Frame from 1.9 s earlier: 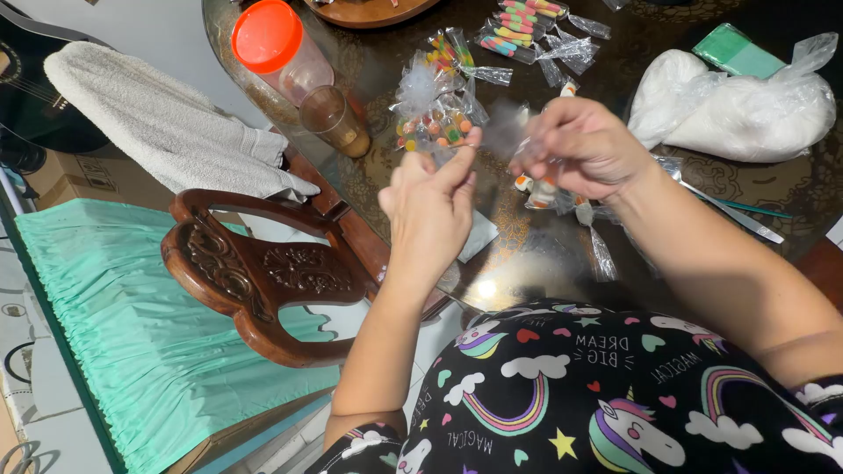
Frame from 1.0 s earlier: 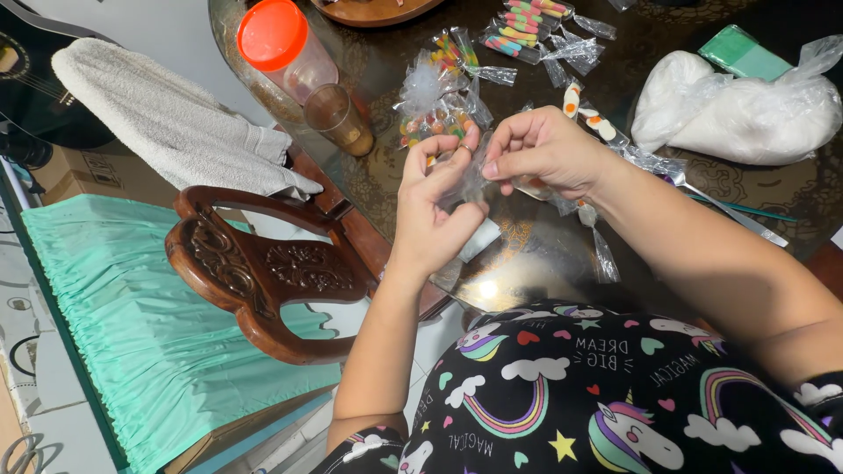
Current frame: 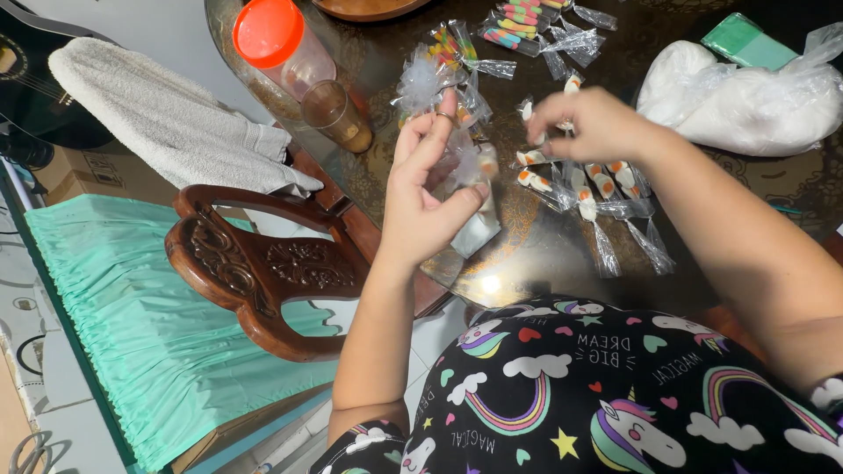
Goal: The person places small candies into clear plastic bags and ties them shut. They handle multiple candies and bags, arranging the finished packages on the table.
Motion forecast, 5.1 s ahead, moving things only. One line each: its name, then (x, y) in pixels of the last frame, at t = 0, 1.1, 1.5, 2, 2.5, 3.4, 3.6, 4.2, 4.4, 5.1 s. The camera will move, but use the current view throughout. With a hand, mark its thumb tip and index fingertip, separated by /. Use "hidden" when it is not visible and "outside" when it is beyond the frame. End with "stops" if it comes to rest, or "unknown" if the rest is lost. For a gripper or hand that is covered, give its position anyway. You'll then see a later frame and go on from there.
bunch of clear bags of egg-shaped candies: (474, 161) (497, 146) (466, 143) (456, 149) (486, 177) (449, 164) (462, 162) (495, 197) (504, 198) (511, 201)
clear bag of egg-shaped candies: hidden (537, 213) (544, 212) (508, 221) (523, 193) hidden hidden hidden hidden hidden
left hand: (478, 194)/(452, 101) (533, 202)/(467, 101) (522, 183)/(445, 86) (499, 187)/(423, 94) (472, 179)/(477, 118) (486, 201)/(484, 170) (482, 191)/(496, 151) (478, 179)/(505, 145) (480, 170)/(492, 130) (516, 219)/(513, 147)
right hand: (542, 153)/(530, 139) (548, 203)/(526, 139) (548, 196)/(526, 170) (519, 209)/(515, 200) (525, 153)/(519, 153) (489, 189)/(483, 176) (492, 187)/(491, 177) (511, 188)/(509, 187) (539, 174)/(533, 163) (594, 214)/(592, 212)

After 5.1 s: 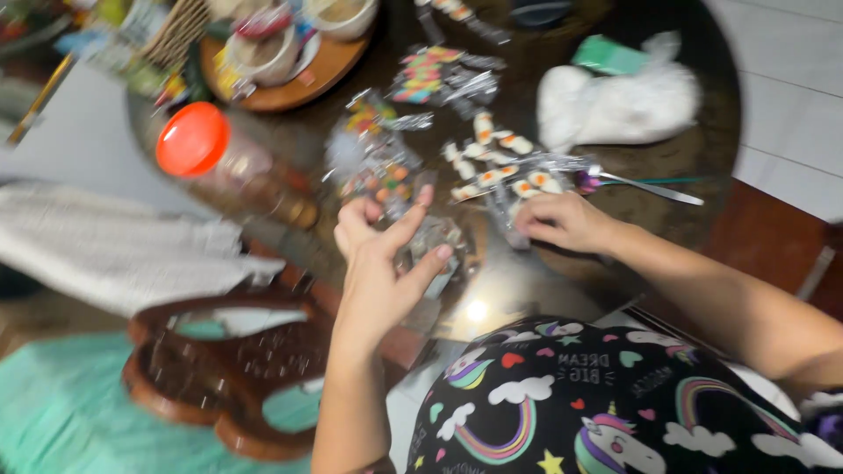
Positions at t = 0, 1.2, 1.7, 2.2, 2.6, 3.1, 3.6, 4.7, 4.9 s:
bunch of clear bags of egg-shaped candies: (437, 244) (597, 191) (522, 177) (451, 212) (413, 218) (421, 234) (416, 244) (363, 233) (364, 232)
clear bag of egg-shaped candies: (511, 217) (744, 270) (595, 229) (474, 224) (432, 234) (426, 228) (415, 230) hidden hidden
clear bag of egg-shaped candies: (466, 192) (466, 192) (466, 192) (466, 192) (466, 192) (466, 192) (466, 192) (466, 192) (447, 197)
left hand: (447, 258)/(425, 196) (613, 255)/(607, 134) (572, 219)/(530, 106) (435, 210)/(456, 161) (423, 235)/(422, 180) (397, 224)/(402, 196) (397, 227)/(392, 201) (388, 247)/(364, 196) (383, 258)/(346, 192)
right hand: (528, 233)/(526, 231) (646, 254)/(633, 216) (586, 221)/(578, 214) (489, 194)/(482, 188) (451, 202)/(448, 198) (437, 214)/(433, 212) (427, 222)/(424, 220) (483, 232)/(474, 236) (456, 205)/(452, 204)

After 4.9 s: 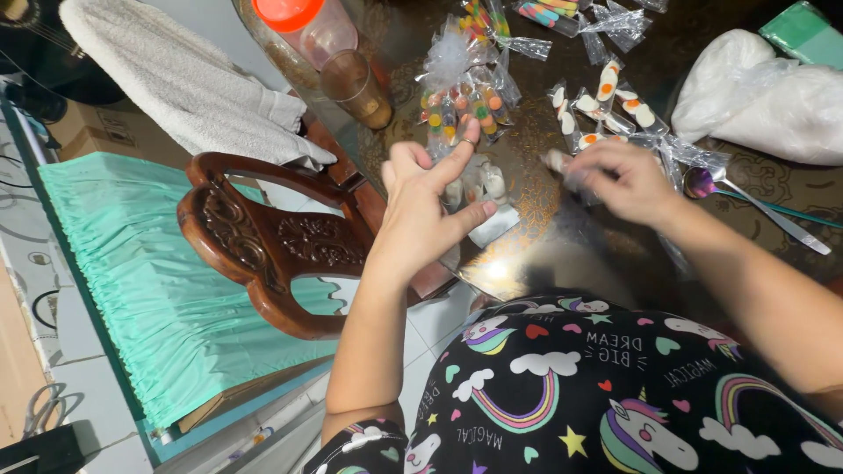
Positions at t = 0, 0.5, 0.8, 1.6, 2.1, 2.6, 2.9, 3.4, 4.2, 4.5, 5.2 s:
bunch of clear bags of egg-shaped candies: (479, 182) (476, 136) (450, 140) (470, 136) (494, 164) (503, 173) (512, 186) (519, 198) (491, 167) (488, 134) (471, 138)
clear bag of egg-shaped candies: (561, 163) (526, 189) (551, 206) (532, 221) (539, 171) (539, 177) hidden hidden hidden hidden hidden
clear bag of egg-shaped candies: (562, 111) (562, 111) (562, 111) (562, 111) hidden hidden hidden hidden (574, 131) (553, 235) (525, 220)
left hand: (489, 217)/(475, 129) (510, 188)/(434, 92) (506, 170)/(424, 86) (530, 171)/(448, 84) (474, 167)/(490, 107) (479, 179)/(498, 128) (502, 166)/(508, 128) (493, 179)/(519, 138) (508, 211)/(477, 108) (537, 194)/(454, 80) (519, 177)/(438, 81)
right hand: (572, 177)/(568, 174) (542, 190)/(537, 180) (544, 168)/(544, 160) (551, 188)/(538, 177) (547, 138)/(542, 133) (519, 147)/(515, 141) (521, 163)/(515, 157) (524, 175)/(532, 144) (589, 136)/(581, 132) (569, 153)/(569, 97) (534, 186)/(527, 179)

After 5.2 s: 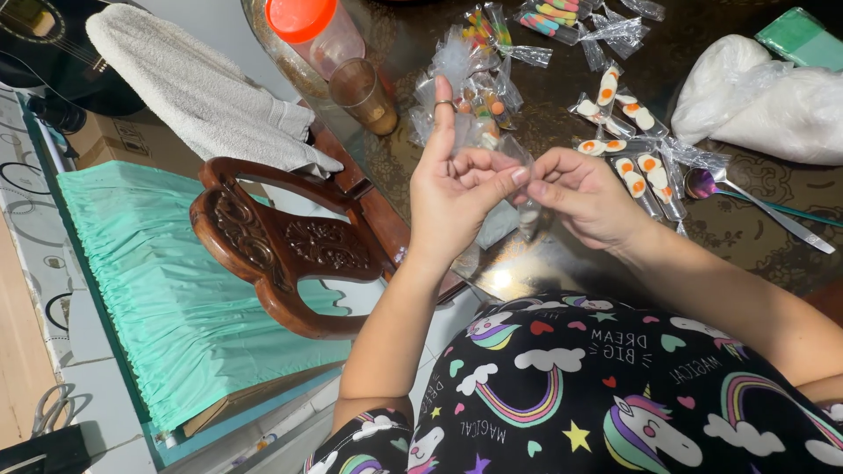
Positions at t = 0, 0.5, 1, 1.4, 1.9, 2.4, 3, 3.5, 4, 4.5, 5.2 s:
bunch of clear bags of egg-shaped candies: (474, 134) (466, 154) (493, 172) (504, 184) (510, 207) (517, 202) (489, 186) (488, 160) (466, 178) (499, 205) (522, 204)
clear bag of egg-shaped candies: (528, 216) (551, 164) (546, 164) hidden hidden hidden hidden hidden hidden hidden hidden
clear bag of egg-shaped candies: (637, 113) (637, 113) (637, 113) (637, 113) (637, 113) (637, 113) (637, 113) (625, 182) (533, 158) (528, 196) hidden
left hand: (521, 172)/(442, 80) (468, 168)/(481, 107) (487, 189)/(494, 110) (502, 184)/(498, 120) (487, 183)/(511, 134) (494, 184)/(509, 117) (493, 228)/(476, 132) (503, 208)/(466, 97) (437, 169)/(460, 107) (467, 154)/(484, 122) (523, 168)/(496, 115)
right hand: (537, 183)/(530, 176) (522, 146)/(519, 139) (511, 150)/(510, 145) (509, 166)/(502, 153) (513, 174)/(469, 145) (530, 169)/(499, 143) (667, 168)/(682, 156) (645, 101)/(643, 58) (533, 149)/(526, 136) (503, 125)/(501, 107) (510, 131)/(514, 113)

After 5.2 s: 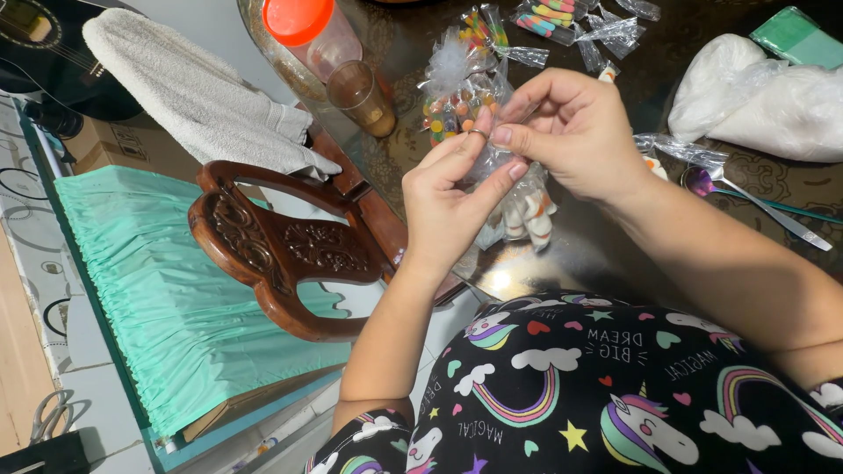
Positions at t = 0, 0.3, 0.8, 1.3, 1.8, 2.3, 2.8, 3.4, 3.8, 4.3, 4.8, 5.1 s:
bunch of clear bags of egg-shaped candies: (516, 204) (511, 198) (511, 203) (511, 206) (494, 172) (471, 168) (462, 178) (475, 162) (476, 113) (479, 117) (489, 190) (482, 192)
clear bag of egg-shaped candies: (601, 84) (601, 84) (601, 84) (601, 84) (601, 84) (601, 84) (603, 72) (556, 148) (512, 223) (506, 230) hidden (504, 208)
left hand: (518, 168)/(490, 115) (507, 168)/(488, 127) (502, 175)/(483, 130) (507, 175)/(477, 118) (502, 154)/(449, 93) (484, 190)/(449, 109) (477, 239)/(462, 110) (495, 200)/(446, 93) (511, 154)/(434, 71) (522, 169)/(451, 69) (486, 156)/(482, 96) (450, 169)/(487, 108)
right hand: (505, 131)/(508, 113) (503, 138)/(511, 118) (502, 150)/(513, 131) (503, 148)/(523, 139) (590, 52)/(598, 37) (598, 118)/(590, 119) (618, 102)/(604, 98) (606, 91)/(606, 94) (536, 177)/(521, 188) (539, 170)/(531, 167) (562, 122)/(553, 105) (506, 138)/(505, 132)

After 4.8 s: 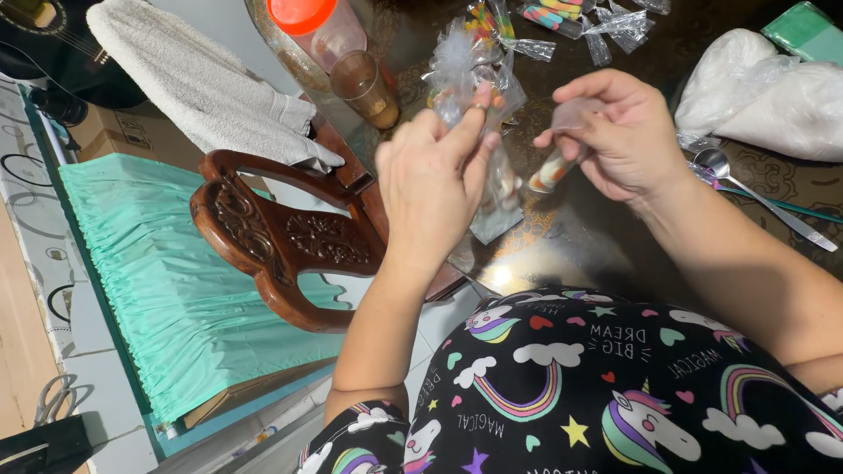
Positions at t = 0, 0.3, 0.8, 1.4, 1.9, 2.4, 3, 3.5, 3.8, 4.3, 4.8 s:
bunch of clear bags of egg-shaped candies: (498, 182) (491, 183) (491, 185) (505, 192) (536, 165) (511, 176) (500, 139) (485, 135) (498, 143) (499, 144) (513, 159)
clear bag of egg-shaped candies: (552, 170) (529, 182) (537, 178) (563, 173) hidden hidden hidden hidden hidden hidden hidden
clear bag of egg-shaped candies: (633, 170) (633, 170) (633, 170) (633, 170) (633, 170) (633, 170) (549, 246) (513, 220) (518, 196) (524, 202) (554, 200)
left hand: (495, 147)/(492, 85) (458, 160)/(498, 97) (498, 194)/(491, 128) (485, 156)/(507, 119) (504, 163)/(507, 85) (531, 229)/(528, 127) (535, 204)/(489, 75) (505, 162)/(461, 81) (506, 162)/(459, 78) (513, 164)/(464, 76) (503, 149)/(507, 88)
right hand: (573, 113)/(564, 96) (516, 129)/(514, 123) (510, 142)/(510, 132) (521, 156)/(509, 148) (557, 130)/(566, 104) (679, 233)/(647, 233) (568, 190)/(558, 185) (551, 175)/(536, 155) (534, 168)/(530, 159) (541, 162)/(537, 151) (556, 122)/(557, 114)

